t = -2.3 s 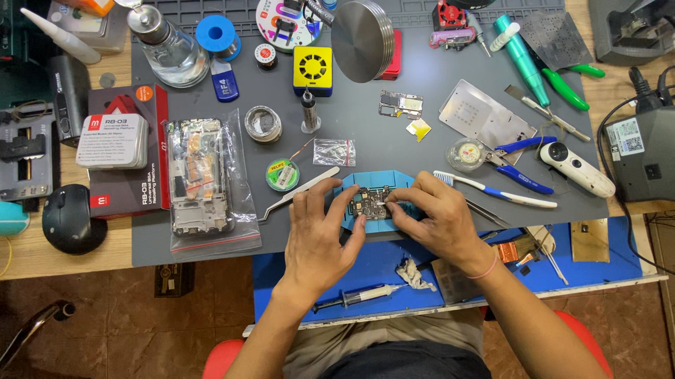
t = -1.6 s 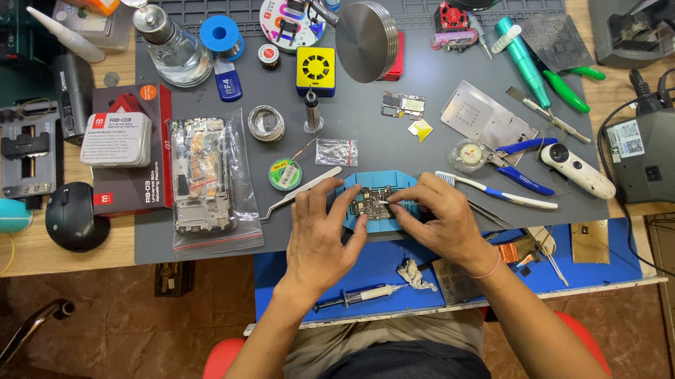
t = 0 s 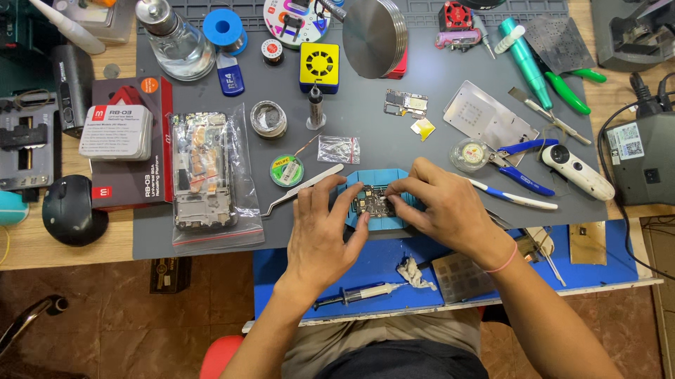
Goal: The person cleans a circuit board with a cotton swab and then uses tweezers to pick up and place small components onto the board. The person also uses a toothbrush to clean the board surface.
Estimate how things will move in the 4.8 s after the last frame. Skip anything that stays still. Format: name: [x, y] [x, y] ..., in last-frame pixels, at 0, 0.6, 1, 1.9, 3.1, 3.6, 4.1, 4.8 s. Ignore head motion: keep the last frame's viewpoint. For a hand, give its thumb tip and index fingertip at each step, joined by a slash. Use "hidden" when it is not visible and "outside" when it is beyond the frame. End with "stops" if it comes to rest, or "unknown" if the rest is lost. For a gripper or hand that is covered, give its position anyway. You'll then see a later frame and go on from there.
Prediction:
white cotton swab: hidden hidden hidden hidden hidden hidden [397, 190] [422, 180]
right hand: [393, 194]/[396, 194] [393, 195]/[396, 196] [393, 198]/[396, 198] [392, 199]/[393, 197] [394, 196]/[394, 194] [395, 196]/[395, 193] [398, 193]/[397, 190] [425, 184]/[408, 170]

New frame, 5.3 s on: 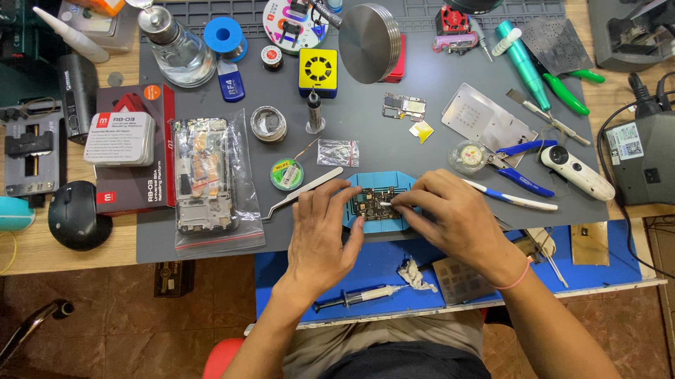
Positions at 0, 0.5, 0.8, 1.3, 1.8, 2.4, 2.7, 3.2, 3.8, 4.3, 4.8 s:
white cotton swab: [399, 205] [397, 206] [397, 206] [398, 204] [400, 202] [399, 205] [405, 199] [406, 205] [424, 186] stops
flux syringe with black plunger: [362, 297] [362, 297] [362, 297] [362, 297] [362, 297] [362, 297] [362, 297] [362, 297] [342, 300] [366, 323] [459, 183]
right hand: [399, 202]/[398, 200] [397, 204]/[395, 203] [397, 202]/[396, 202] [399, 203]/[399, 201] [400, 200]/[399, 199] [398, 204]/[397, 201] [398, 199]/[398, 197] [399, 204]/[399, 204] [347, 326]/[345, 309] [357, 339]/[350, 320] [534, 159]/[464, 211]

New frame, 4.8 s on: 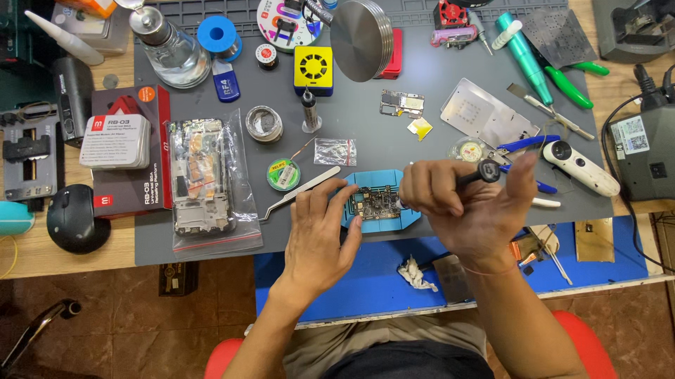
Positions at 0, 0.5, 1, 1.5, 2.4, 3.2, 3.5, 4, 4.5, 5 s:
flux syringe with black plunger: [456, 183] [426, 185] [426, 186] [427, 185] [437, 182] [343, 311] [369, 294] stops
straight metal tweezers: [472, 208] [472, 208] [472, 208] [472, 208] [472, 208] [472, 208] [472, 208] [473, 196] [483, 194] [448, 195]
left hand: [357, 218]/[355, 188] [355, 219]/[356, 189] [356, 218]/[356, 189] [356, 219]/[356, 189] [356, 218]/[356, 188] [359, 219]/[354, 186] [345, 209]/[346, 186] [338, 206]/[338, 199] [330, 200]/[340, 213] [337, 201]/[345, 195]
right hand: [531, 158]/[461, 211] [453, 154]/[433, 204] [449, 156]/[434, 205] [450, 156]/[436, 205] [469, 149]/[445, 202] [345, 313]/[338, 299] [389, 271]/[433, 287] [475, 206]/[482, 203] [448, 202]/[449, 192] [430, 203]/[433, 192]

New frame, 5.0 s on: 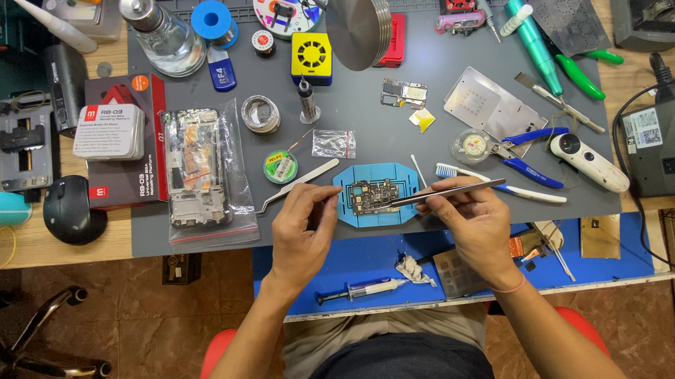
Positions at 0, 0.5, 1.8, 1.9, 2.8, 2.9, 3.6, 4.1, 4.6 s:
straight metal tweezers: [443, 194] [441, 262] [445, 209] [444, 209] [443, 210] [442, 210] [447, 206] [464, 201] [465, 198]
left hand: [333, 196]/[341, 189] [356, 238]/[362, 229] [321, 198]/[329, 184] [325, 200]/[336, 188] [349, 217]/[358, 209] [350, 217]/[359, 209] [346, 214]/[353, 204] [352, 204]/[352, 193] [366, 212]/[357, 178]
right hand: [429, 198]/[432, 187] [427, 269]/[424, 262] [432, 207]/[421, 200] [435, 205]/[423, 198] [434, 207]/[421, 200] [433, 205]/[421, 198] [440, 203]/[432, 192] [455, 197]/[448, 191] [459, 196]/[453, 190]

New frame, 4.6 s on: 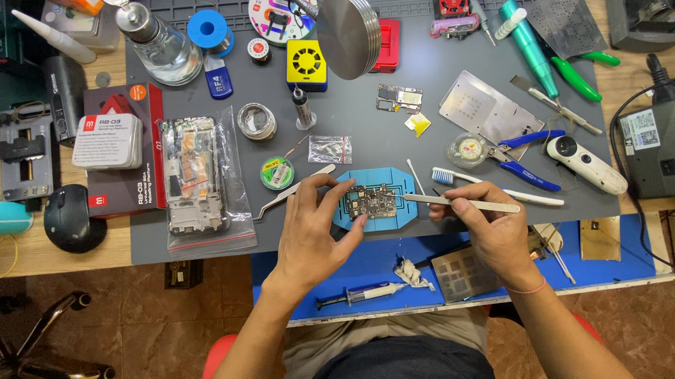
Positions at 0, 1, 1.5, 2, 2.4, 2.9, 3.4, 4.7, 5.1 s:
straight metal tweezers: [460, 203] [465, 207] [465, 205] [465, 205] [465, 205] [466, 206] [465, 206] [464, 194] [459, 189]
right hand: [455, 200]/[449, 194] [462, 205]/[455, 198] [463, 203]/[455, 197] [463, 203]/[455, 196] [464, 204]/[457, 195] [464, 204]/[457, 197] [463, 204]/[456, 197] [462, 186]/[455, 188] [454, 177]/[451, 183]

